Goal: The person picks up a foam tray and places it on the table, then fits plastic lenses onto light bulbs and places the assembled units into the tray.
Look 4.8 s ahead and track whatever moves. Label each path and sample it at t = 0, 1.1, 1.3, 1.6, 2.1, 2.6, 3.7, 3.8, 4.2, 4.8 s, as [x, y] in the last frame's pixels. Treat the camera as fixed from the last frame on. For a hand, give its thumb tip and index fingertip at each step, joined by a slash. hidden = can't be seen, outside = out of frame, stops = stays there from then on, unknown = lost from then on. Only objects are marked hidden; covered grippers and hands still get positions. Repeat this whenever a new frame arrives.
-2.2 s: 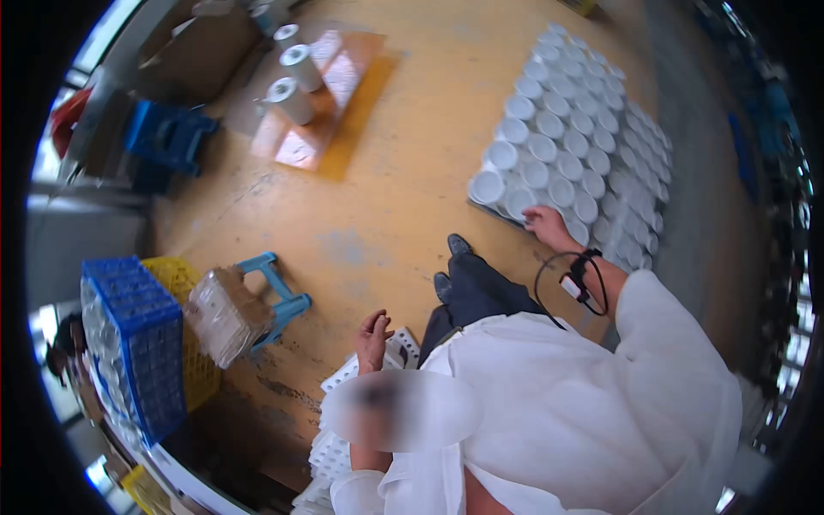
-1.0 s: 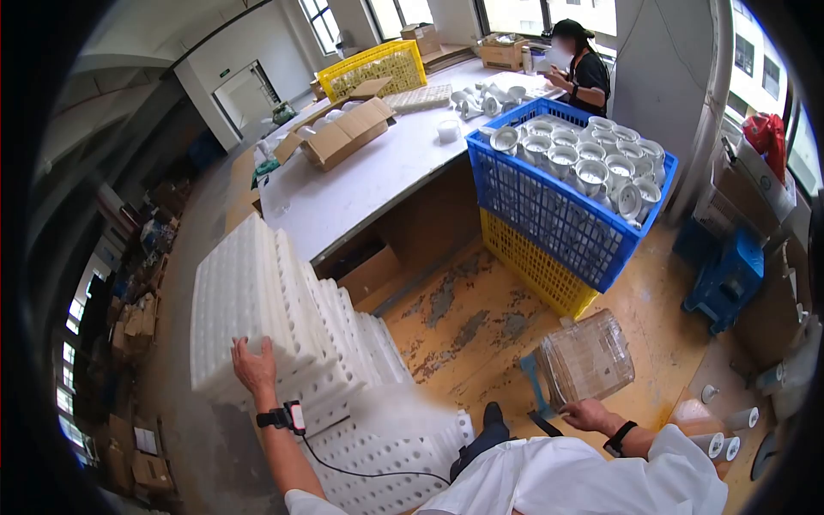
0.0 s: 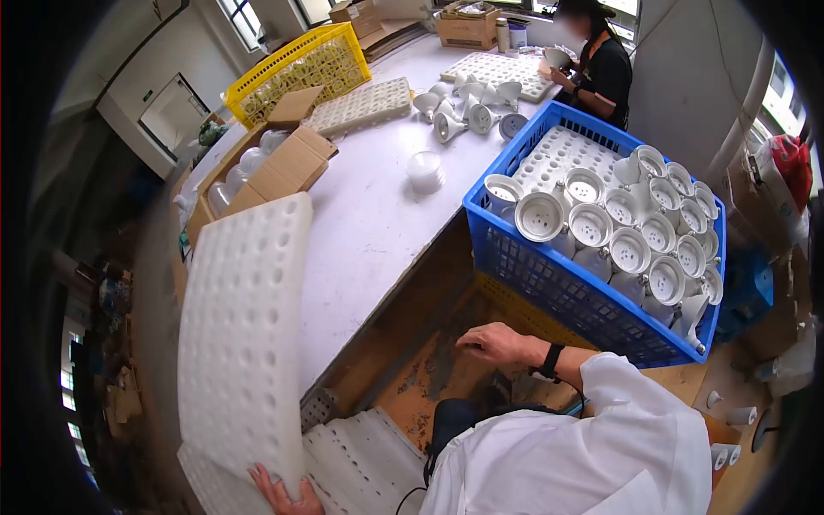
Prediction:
white foam tray with holes: [245, 341] [372, 256] [374, 259] [374, 268] [367, 255] stops
white light bulb housing: [447, 126] [447, 126] [447, 126] [443, 128] [405, 121] [359, 219] [351, 214] stops
clear plastic lens: hidden hidden hidden hidden hidden [409, 142] [351, 164] [343, 178] [336, 192] [341, 193]
left hand: [299, 476]/[271, 468] [337, 340]/[333, 332] [337, 336]/[333, 330] [333, 338]/[333, 331] [361, 235]/[350, 229] [374, 234]/[371, 224] [363, 225]/[354, 218] [362, 227]/[350, 221] [360, 230]/[347, 225] [365, 226]/[354, 224]
right hand: [470, 353]/[461, 347] [464, 141]/[464, 135] [467, 138]/[465, 127] [457, 136]/[454, 124] [407, 143]/[408, 133] [394, 186]/[386, 169] [369, 187]/[348, 163] [364, 200]/[337, 178] [361, 214]/[329, 193] [364, 220]/[337, 192]

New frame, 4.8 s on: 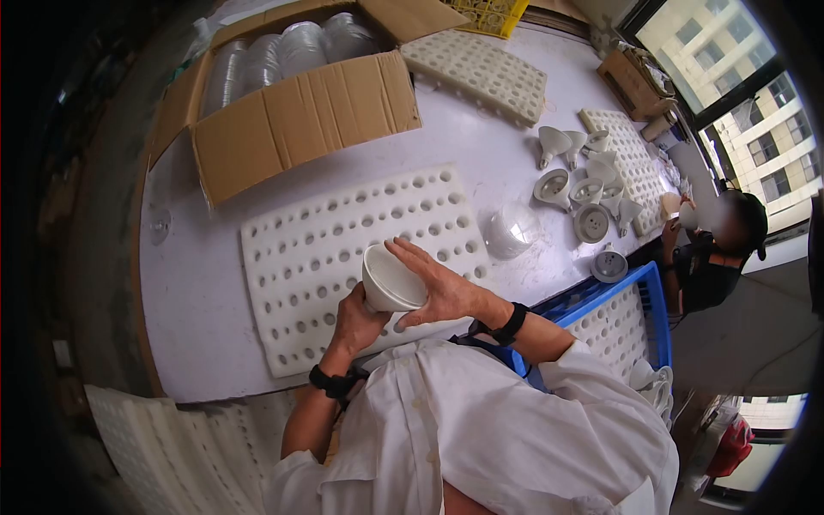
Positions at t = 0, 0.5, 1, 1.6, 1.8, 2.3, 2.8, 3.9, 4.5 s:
white light bulb housing: [390, 279] [387, 284] [392, 283] [394, 283] [395, 285] [394, 289] [394, 285] [376, 282] [360, 284]
clear plastic lens: [397, 274] [393, 280] [395, 282] [395, 280] [396, 282] [399, 287] [394, 286] [377, 281] [359, 284]
left hand: [394, 309]/[380, 284] [391, 309]/[375, 284] [392, 312]/[374, 283] [391, 309]/[378, 286] [392, 310]/[380, 288] [404, 310]/[380, 259] [379, 284]/[375, 251] [373, 289]/[364, 251] [366, 298]/[342, 264]
right hand: [405, 331]/[389, 245] [398, 331]/[383, 249] [402, 330]/[390, 244] [402, 330]/[390, 246] [403, 330]/[387, 252] [405, 325]/[388, 260] [402, 316]/[381, 275] [386, 277]/[379, 243] [359, 276]/[357, 255]

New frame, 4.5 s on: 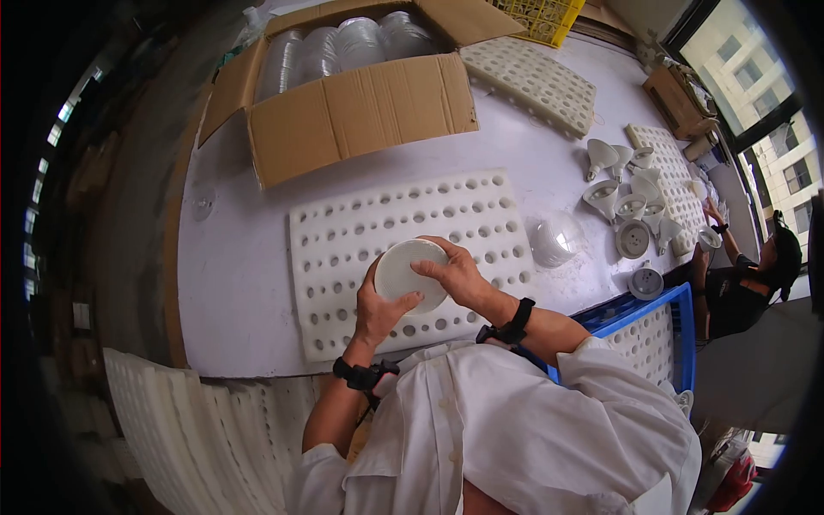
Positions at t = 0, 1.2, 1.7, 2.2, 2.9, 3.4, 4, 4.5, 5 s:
white light bulb housing: [412, 276] [411, 281] [337, 327] [323, 370] [326, 355] [333, 344] [286, 285] [293, 232] [292, 230]
clear plastic lens: [412, 276] [411, 281] [334, 328] [320, 372] [323, 357] [330, 346] [285, 285] [293, 232] [291, 228]
left hand: [417, 290]/[395, 255] [418, 295]/[398, 256] [355, 340]/[315, 316] [331, 372]/[304, 360] [334, 355]/[307, 346] [339, 347]/[314, 335] [282, 286]/[276, 275] [286, 228]/[284, 228] [273, 250]/[272, 256]
right hand: [412, 268]/[411, 247] [417, 267]/[412, 250] [351, 330]/[334, 308] [330, 365]/[311, 348] [334, 354]/[314, 335] [336, 336]/[321, 318] [423, 272]/[415, 268] [544, 281]/[539, 270] [609, 247]/[613, 234]

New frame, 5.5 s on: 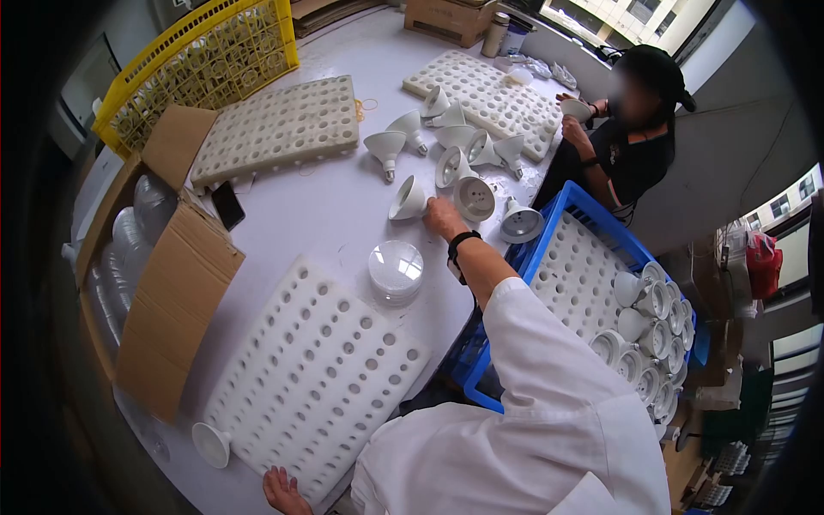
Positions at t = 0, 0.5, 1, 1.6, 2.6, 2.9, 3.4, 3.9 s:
white light bulb housing: [411, 200] [315, 370] [303, 408] [306, 409] [330, 396] [329, 396] [320, 404] [312, 411]
clear plastic lens: hidden [395, 269] [395, 269] [384, 262] [324, 401] [325, 399] [320, 395] [319, 400]
left hand: [277, 473]/[269, 467] [357, 404]/[346, 378] [332, 423]/[322, 410] [329, 425]/[318, 413] [333, 422]/[317, 408] [332, 424]/[317, 408] [339, 432]/[318, 404] [325, 428]/[288, 397]
right hand: [427, 217]/[430, 204] [349, 396]/[346, 371] [386, 286]/[393, 238] [382, 287]/[380, 232] [353, 434]/[300, 380] [350, 435]/[303, 376] [346, 432]/[299, 385] [342, 432]/[300, 389]

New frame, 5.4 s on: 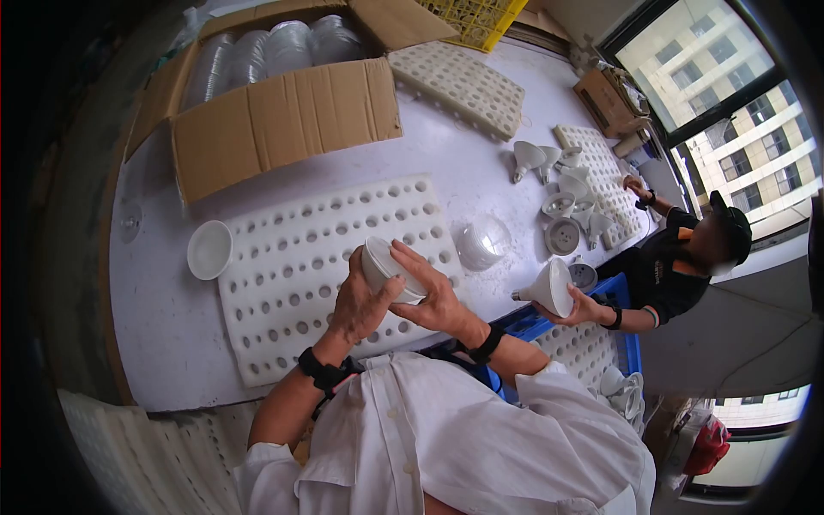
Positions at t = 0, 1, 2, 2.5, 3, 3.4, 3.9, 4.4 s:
white light bulb housing: [389, 272] [376, 275] [373, 278] [375, 267] [360, 284] [332, 277] [271, 229] [264, 223]
clear plastic lens: [394, 268] [380, 266] [376, 265] [376, 263] [360, 282] [332, 277] [270, 229] [264, 222]
left hand: [398, 278]/[375, 246] [343, 249]/[372, 253] [334, 242]/[379, 256] [372, 279]/[368, 246] [357, 296]/[342, 255] [333, 282]/[318, 252] [264, 226]/[260, 227] [345, 359]/[333, 313]
right hand: [389, 310]/[392, 250] [380, 305]/[380, 249] [380, 310]/[374, 254] [381, 302]/[376, 259] [364, 287]/[367, 247] [335, 274]/[336, 249] [516, 226]/[519, 214] [577, 247]/[583, 234]

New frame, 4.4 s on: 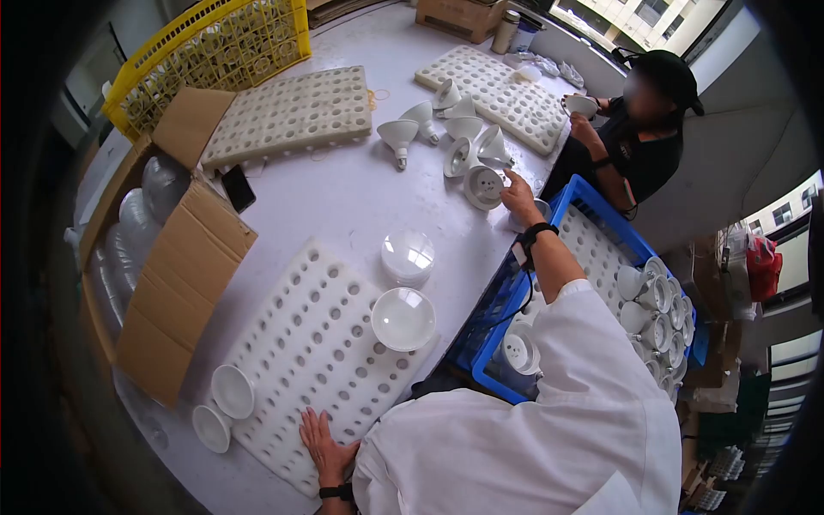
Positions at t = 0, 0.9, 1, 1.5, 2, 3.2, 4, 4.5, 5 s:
white light bulb housing: [485, 187] [440, 182] [406, 216] [309, 391] [320, 390] [326, 381] [308, 387] [298, 399] [298, 403]
clear plastic lens: hidden [407, 257] [407, 257] [407, 257] [402, 251] [316, 388] [302, 385] [300, 394] [301, 401]
left hand: [359, 439]/[322, 414] [332, 414]/[311, 396] [358, 402]/[326, 370] [341, 401]/[325, 380] [346, 408]/[331, 393] [327, 414]/[313, 399] [329, 417]/[331, 404] [313, 431]/[274, 391] [320, 433]/[262, 393]
right hand: [505, 190]/[504, 170] [436, 212]/[439, 199] [407, 258]/[403, 239] [386, 291]/[385, 258] [404, 274]/[401, 229] [350, 413]/[293, 366] [332, 422]/[284, 377] [332, 423]/[280, 390] [334, 418]/[286, 403]

